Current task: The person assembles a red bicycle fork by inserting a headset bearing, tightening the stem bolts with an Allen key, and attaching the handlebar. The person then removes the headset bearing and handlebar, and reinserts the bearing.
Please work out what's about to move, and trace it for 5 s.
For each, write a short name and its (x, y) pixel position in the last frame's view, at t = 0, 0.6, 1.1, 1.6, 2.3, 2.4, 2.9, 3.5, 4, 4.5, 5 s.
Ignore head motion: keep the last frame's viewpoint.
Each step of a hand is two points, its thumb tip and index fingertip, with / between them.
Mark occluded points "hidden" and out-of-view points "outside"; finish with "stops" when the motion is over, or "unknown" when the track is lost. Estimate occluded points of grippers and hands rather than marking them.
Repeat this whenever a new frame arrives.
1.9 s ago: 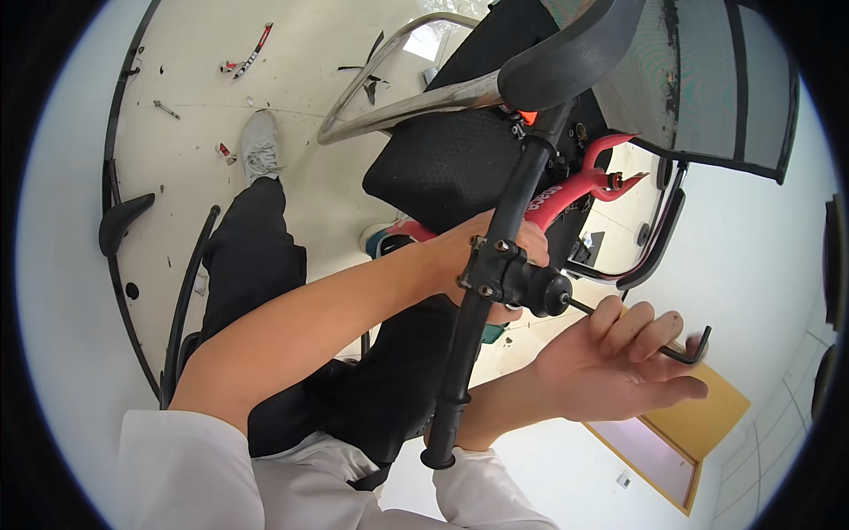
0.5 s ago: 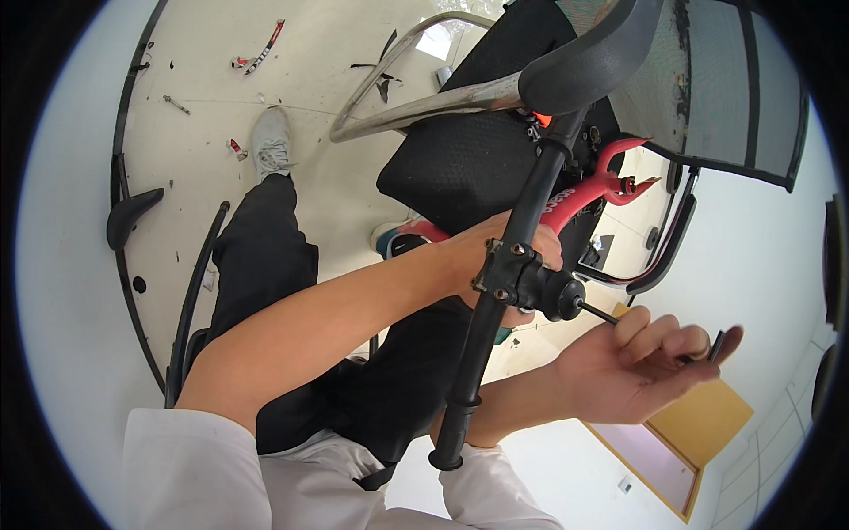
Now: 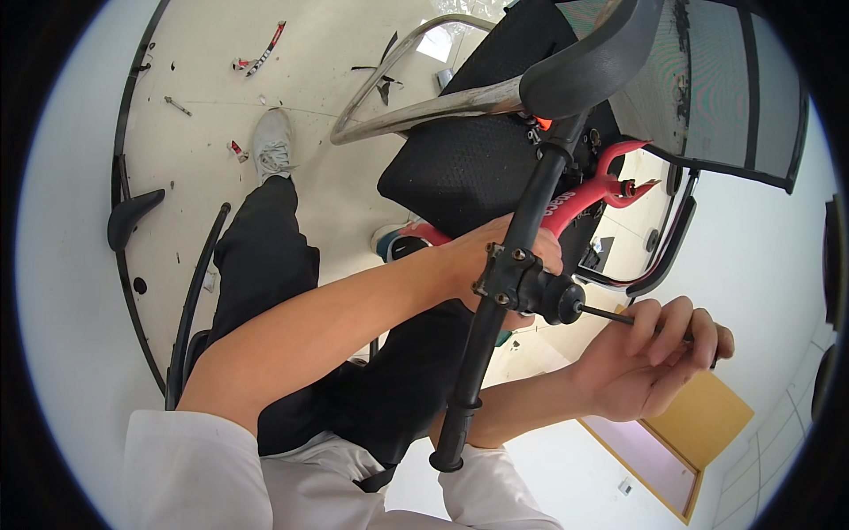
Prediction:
black L-shaped Allen key: (657, 327) (648, 348) (657, 331) (649, 338) (638, 350) (638, 349) (636, 356) (637, 347) (643, 348) (642, 347) (629, 356)
black handlebar with stem: (507, 277) (507, 275) (507, 279) (506, 279) (503, 290) (504, 292) (504, 294) (502, 294) (501, 297) (501, 299) (495, 295)
right hand: (714, 375)/(727, 343) (717, 380)/(723, 352) (717, 368)/(722, 325) (714, 414)/(708, 351) (707, 397)/(658, 391) (708, 399)/(660, 385) (698, 377)/(711, 340) (716, 410)/(678, 391) (708, 376)/(709, 336) (699, 384)/(719, 318) (693, 428)/(637, 393)

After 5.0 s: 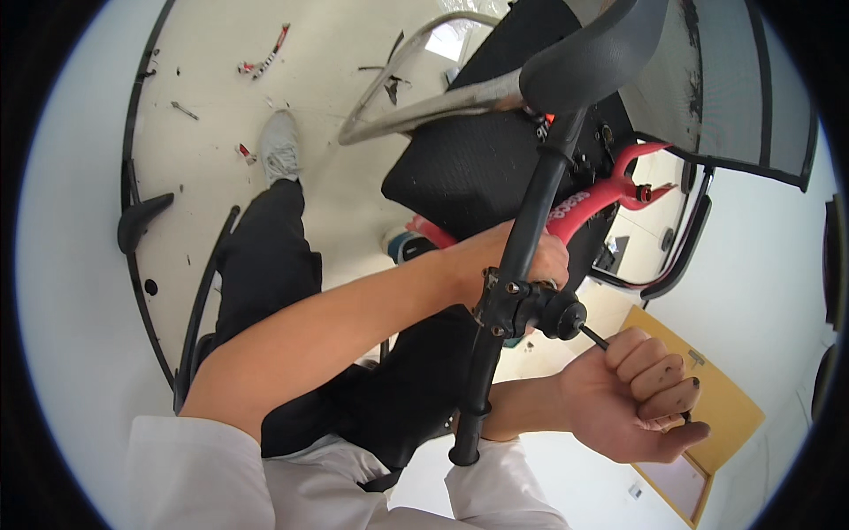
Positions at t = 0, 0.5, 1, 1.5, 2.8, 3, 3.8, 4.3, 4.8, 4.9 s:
black L-shaped Allen key: (637, 371) (697, 296) (691, 158) (717, 140) (795, 295) (808, 314) (776, 277) (778, 248) (781, 232) (783, 231)
black handlebar with stem: (501, 303) (467, 264) (461, 200) (436, 194) (670, 198) (727, 239) (696, 146) (696, 140) (703, 147) (704, 146)
red bicycle frame with fork: (573, 212) (590, 215) (581, 218) (615, 207) (689, 263) (709, 299) (656, 231) (655, 223) (657, 211) (658, 210)
black top cap with bolt: (573, 321) (545, 280) (534, 205) (501, 202) hidden hidden (699, 194) (708, 194) (715, 200) (716, 199)
left hand: (528, 322)/(542, 298) (523, 301)/(543, 278) (529, 277)/(542, 251) (511, 271)/(518, 240) (636, 274)/(654, 259) (674, 312)/(683, 300) (625, 234)/(641, 191) (575, 234)/(621, 177) stops
right hand: (700, 448)/(644, 410) (755, 349)/(759, 214) (757, 163)/(722, 69) (720, 156)/(679, 125) (796, 299)/(793, 284) (808, 320)/(805, 304) (789, 278)/(788, 265) (772, 240)/(766, 229) (777, 235)/(774, 213) (775, 231)/(771, 212)

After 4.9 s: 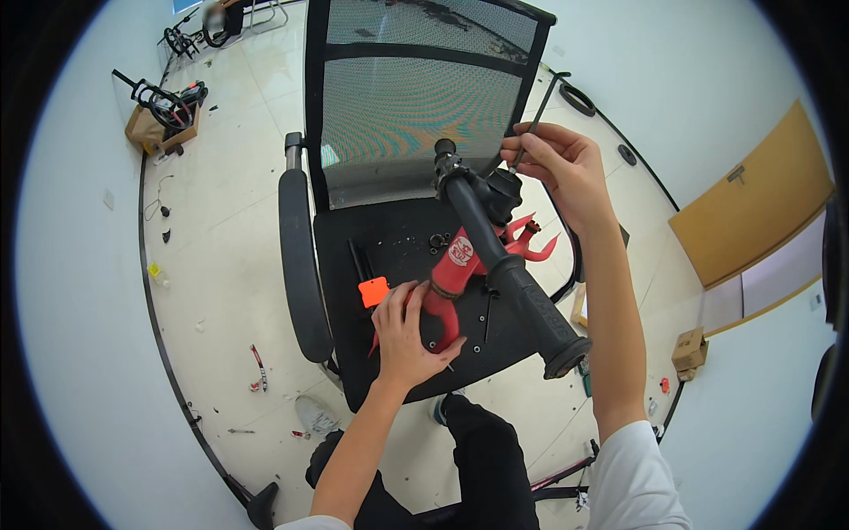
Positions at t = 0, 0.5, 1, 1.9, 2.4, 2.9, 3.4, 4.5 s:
black L-shaped Allen key: (537, 117) (545, 128) (550, 129) (586, 155) (470, 277) (394, 314) (377, 317) (353, 349)
black handlebar with stem: (452, 176) (454, 177) (459, 183) (514, 237) (411, 384) (399, 405) (389, 401) (378, 403)
red bicycle frame with fork: (483, 254) (483, 254) (485, 257) (510, 292) (499, 279) (482, 299) (479, 300) (419, 321)
black top cap with bolt: (507, 179) (508, 179) (512, 184) (553, 218) (502, 276) (454, 328) (412, 368) hidden
left hand: (458, 338)/(423, 285) (458, 337)/(424, 285) (449, 325)/(416, 291) (477, 358)/(449, 360) (469, 395)/(465, 380) (467, 406)/(461, 398) (449, 407)/(446, 403) (371, 360)/(369, 351)
right hand: (527, 138)/(517, 128) (528, 144)/(518, 132) (533, 147)/(522, 132) (575, 175)/(557, 161) (458, 317)/(445, 306) (402, 346)/(387, 331) (385, 349)/(376, 335) (393, 373)/(391, 359)

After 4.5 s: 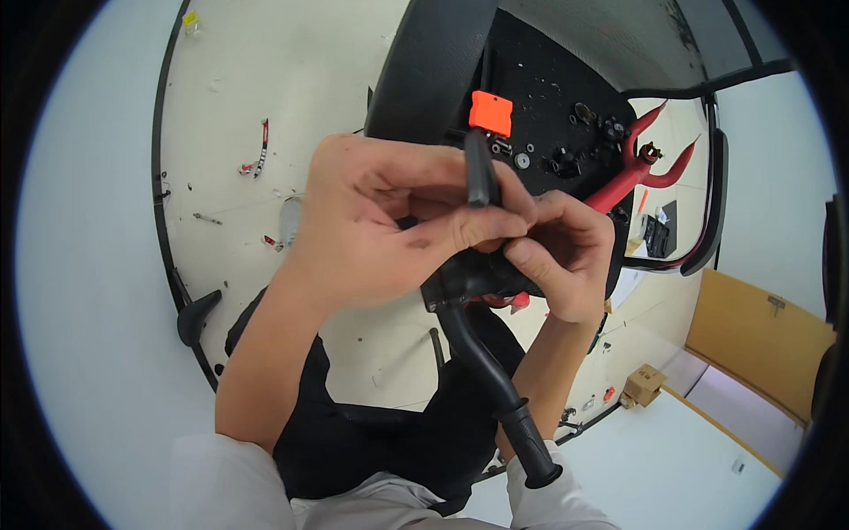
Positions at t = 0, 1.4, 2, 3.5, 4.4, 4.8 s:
black L-shaped Allen key: (480, 179) (548, 171) (553, 150) (568, 163) (500, 163) (472, 170)
red bicycle frame with fork: (600, 203) (596, 195) (595, 187) (601, 178) (600, 207) (609, 219)
left hand: (504, 219)/(510, 201) (518, 200)/(540, 152) (548, 209)/(548, 137) (524, 227)/(544, 175) (512, 202)/(509, 170) (473, 224)/(501, 203)
right hand: (502, 253)/(509, 228) (522, 257)/(508, 234) (513, 254)/(519, 227) (518, 254)/(521, 228) (491, 275)/(503, 240) (499, 267)/(488, 247)

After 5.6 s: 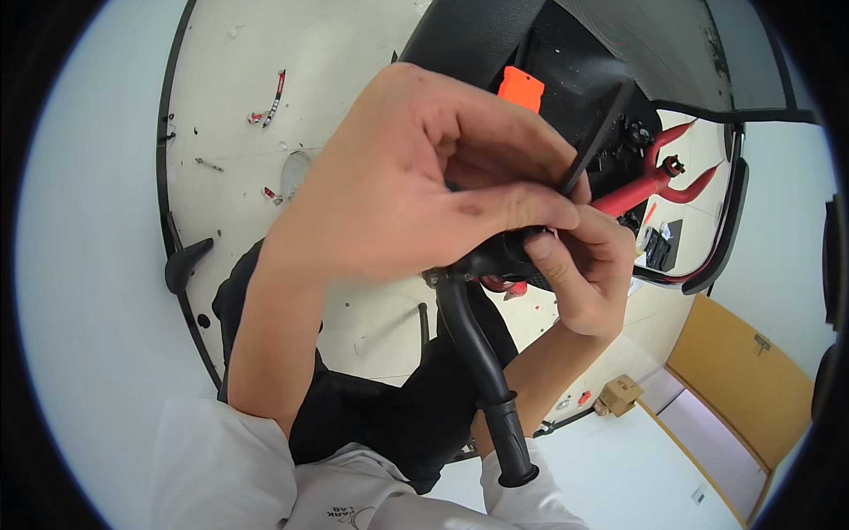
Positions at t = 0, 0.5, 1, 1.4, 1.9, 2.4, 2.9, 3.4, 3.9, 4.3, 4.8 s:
black L-shaped Allen key: (590, 148) (602, 124) (570, 137) (553, 126) (535, 107) (559, 119) (532, 96) (473, 54) (467, 41) (549, 151) (552, 131)
black handlebar with stem: (451, 262) (450, 258) (454, 260) (457, 256) (459, 257) (468, 252) (465, 252) (461, 247) (461, 247) (458, 263) (451, 260)
red bicycle frame with fork: (613, 205) (609, 203) (615, 201) (613, 202) (617, 203) (611, 205) (620, 199) (591, 217) stops
black top cap with bolt: hidden hidden hidden hidden (530, 242) (523, 240) (528, 237) (543, 209) (541, 210) (578, 173) hidden
black headset spacer ring: hidden hidden hidden hidden hidden hidden hidden (523, 245) (523, 245) (526, 244) (544, 183)
left hand: (542, 207)/(557, 180) (543, 202)/(551, 163) (529, 213)/(544, 188) (530, 210)/(539, 173) (531, 206)/(520, 166) (529, 195)/(557, 166) (553, 184)/(541, 139) (531, 73)/(504, 55) (526, 79)/(508, 93) (552, 279)/(511, 194) (569, 223)/(523, 166)
right hand: (520, 246)/(522, 216) (526, 247)/(528, 223) (510, 251)/(524, 213) (514, 244)/(519, 214) (522, 248)/(521, 215) (532, 238)/(506, 204) (519, 244)/(522, 215) (537, 207)/(535, 188) (550, 176)/(544, 160) (584, 162)/(582, 158) (569, 162)/(573, 157)

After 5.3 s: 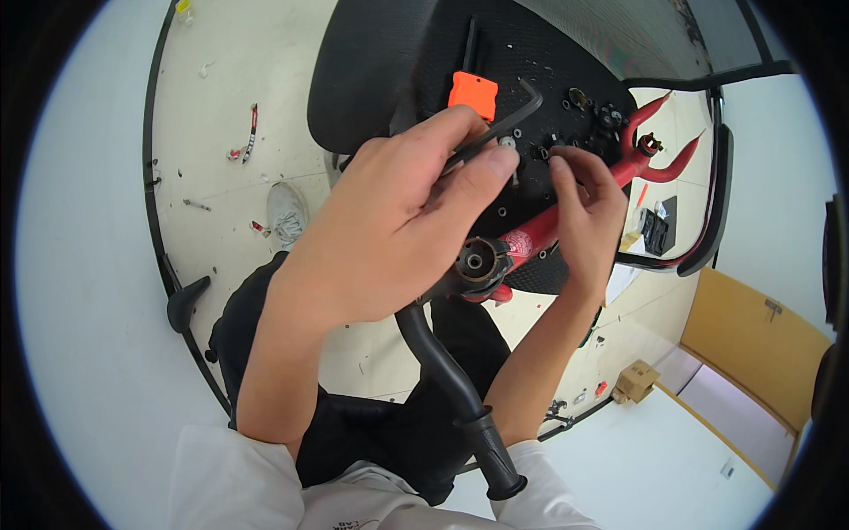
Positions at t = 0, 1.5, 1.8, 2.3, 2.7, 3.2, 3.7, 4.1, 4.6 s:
black L-shaped Allen key: (491, 134) (419, 194) (483, 214) (527, 161) (511, 157) stops
black handlebar with stem: (407, 282) (393, 273) (408, 273) (406, 278) (405, 279) (401, 255) (463, 320) (477, 319) outside
red bicycle frame with fork: (564, 216) (564, 216) (564, 216) (564, 220) (585, 211) (581, 230) (576, 206) (586, 202) (583, 199)
left hand: (492, 162)/(475, 175) (374, 249)/(380, 225) (437, 245)/(444, 215) (471, 285)/(476, 237) (480, 272)/(476, 229) (452, 263)/(430, 227) (532, 328)/(516, 300) (545, 324)/(523, 294) (662, 413)/(727, 336)
right hand: (558, 161)/(558, 149) (432, 236)/(445, 158) (503, 200)/(520, 144) (548, 163)/(557, 146) (534, 180)/(533, 170) (560, 180)/(573, 174) (561, 204)/(545, 205) (549, 201)/(540, 200) (543, 199)/(536, 197)

